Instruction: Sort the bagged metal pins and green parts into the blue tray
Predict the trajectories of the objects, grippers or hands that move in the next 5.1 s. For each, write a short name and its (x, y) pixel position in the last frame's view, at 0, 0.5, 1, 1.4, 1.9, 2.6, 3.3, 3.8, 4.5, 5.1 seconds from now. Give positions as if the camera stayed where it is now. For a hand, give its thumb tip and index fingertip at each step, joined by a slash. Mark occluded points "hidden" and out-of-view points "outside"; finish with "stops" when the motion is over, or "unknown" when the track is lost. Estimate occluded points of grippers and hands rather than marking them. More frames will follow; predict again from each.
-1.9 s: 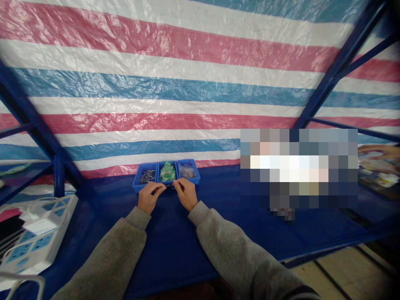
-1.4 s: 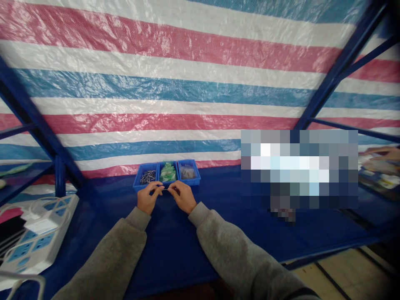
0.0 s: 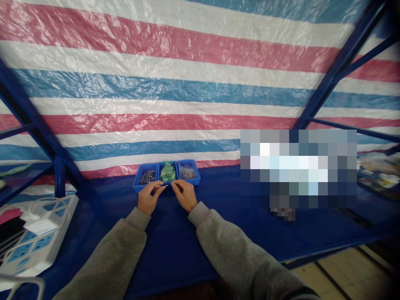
small metal pin: hidden hidden hidden hidden (174, 188) (171, 191) (168, 186) (164, 189) (165, 187) (168, 187)
left hand: (164, 188)/(163, 184) (163, 188)/(163, 186) (159, 184)/(160, 184) (150, 181)/(151, 176) (165, 192)/(169, 191) (168, 193)/(169, 191) (165, 189)/(165, 188) (163, 187)/(162, 188) (161, 188)/(164, 183) (164, 189)/(165, 189)
right hand: (173, 185)/(171, 185) (167, 191)/(166, 193) (170, 188)/(171, 197) (175, 189)/(174, 190) (179, 191)/(177, 188) (174, 192)/(174, 192) (171, 186)/(170, 189) (175, 183)/(173, 190) (171, 187)/(169, 185) (173, 184)/(172, 192)

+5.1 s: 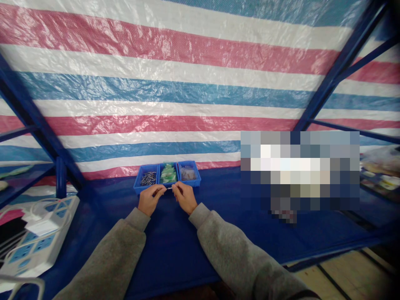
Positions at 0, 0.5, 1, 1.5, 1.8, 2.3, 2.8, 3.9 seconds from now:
bunch of green bags: (168, 174) (168, 174) (168, 174) (168, 174) (168, 174) (168, 174) (171, 174) (159, 176)
left hand: (165, 190)/(166, 191) (165, 191)/(165, 191) (166, 191)/(166, 192) (157, 185)/(159, 182) (152, 179)/(148, 171) (163, 186)/(164, 180) (172, 181)/(176, 166) (164, 179)/(162, 171)
right hand: (174, 186)/(173, 194) (171, 189)/(171, 197) (176, 184)/(174, 192) (177, 183)/(175, 192) (177, 184)/(175, 192) (178, 182)/(177, 185) (187, 178)/(182, 174) (185, 169)/(178, 168)

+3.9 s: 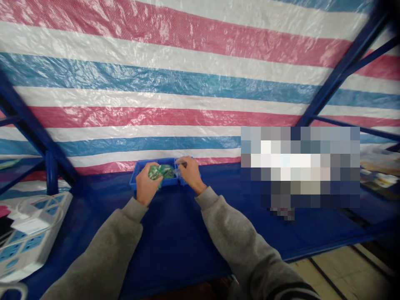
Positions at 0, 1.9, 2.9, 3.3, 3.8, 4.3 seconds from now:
bunch of green bags: (156, 172) (160, 201) (160, 201) (161, 202) stops
bunch of clear bags: (180, 172) (181, 200) stops
left hand: (161, 176)/(158, 167) (167, 179)/(173, 167) (168, 172)/(170, 164) (166, 196)/(166, 181) (164, 206)/(161, 184) (163, 207)/(163, 189)
right hand: (183, 165)/(176, 164) (187, 175)/(180, 171) (185, 165)/(183, 164) (179, 170)/(178, 166) (185, 176)/(179, 169) (184, 174)/(180, 173)

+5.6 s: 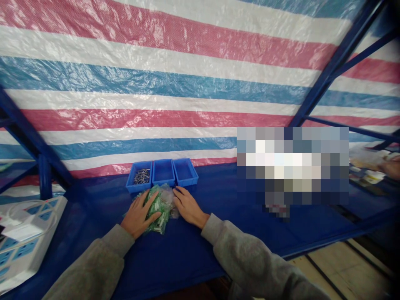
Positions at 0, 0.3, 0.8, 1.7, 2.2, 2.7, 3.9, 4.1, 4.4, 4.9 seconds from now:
bunch of green bags: (157, 209) (156, 211) (156, 211) (156, 211) (156, 211) (156, 211) (154, 210) (153, 208) (154, 206) (133, 213)
left hand: (158, 213)/(158, 193) (158, 212)/(156, 192) (157, 212)/(156, 193) (158, 212)/(156, 193) (157, 212)/(156, 193) (157, 211)/(156, 192) (156, 227)/(157, 198) (156, 224)/(158, 198) (156, 217)/(157, 195) (140, 190)/(143, 183)
right hand: (175, 198)/(172, 190) (178, 192)/(176, 186) (177, 191)/(177, 192) (179, 191)/(176, 188) (179, 193)/(177, 192) (182, 180)/(183, 181) (171, 228)/(168, 197) (169, 220)/(167, 195) (170, 214)/(168, 194) (170, 217)/(168, 193)

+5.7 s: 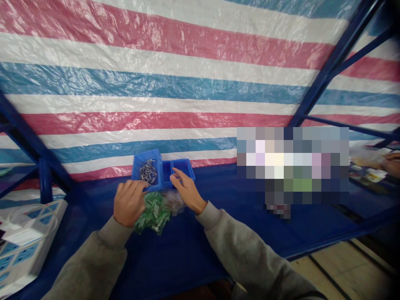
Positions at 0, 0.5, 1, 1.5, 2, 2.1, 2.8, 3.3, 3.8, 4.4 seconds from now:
blue plastic bin: (148, 171) (165, 178) (160, 178) (161, 175) (176, 171) (177, 171) (164, 175) (132, 179) (137, 177) (140, 177)
heap of metal pins: (148, 172) (167, 184) hidden hidden hidden hidden (159, 201) stops
left hand: (146, 191)/(148, 189) (176, 202)/(156, 180) (174, 200)/(157, 180) (173, 198)/(159, 180) (174, 200)/(165, 181) (174, 201)/(167, 181) (159, 193)/(161, 192) (130, 187)/(134, 185) (136, 190)/(140, 187) (137, 191)/(145, 188)
right hand: (172, 179)/(171, 169) (170, 182)/(178, 163) (162, 194)/(167, 170) (166, 191)/(169, 168) (177, 179)/(187, 160) (178, 178)/(188, 160) (180, 173)/(179, 168) (187, 178)/(186, 171) (184, 182)/(182, 177) (184, 181)/(182, 178)

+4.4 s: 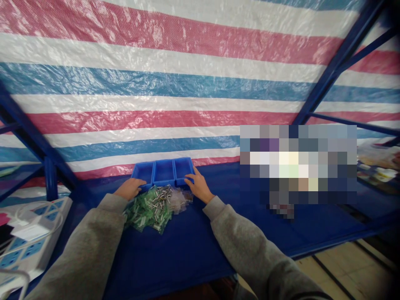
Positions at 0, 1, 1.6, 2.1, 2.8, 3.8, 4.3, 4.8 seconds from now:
bunch of green bags: (147, 212) (147, 212) (152, 213) (157, 210) (159, 209) (159, 208) (159, 210) (162, 209)
left hand: (140, 189)/(148, 186) (150, 184)/(152, 184) (150, 228)/(149, 200) (167, 220)/(167, 195) (165, 220)/(165, 193) (163, 218)/(161, 192) (162, 217)/(159, 193) (165, 215)/(159, 189)
right hand: (186, 180)/(185, 176) (186, 180)/(185, 176) (171, 227)/(166, 197) (175, 212)/(173, 193) (174, 216)/(171, 196) (173, 216)/(170, 195) (172, 214)/(173, 193) (172, 211)/(172, 190)

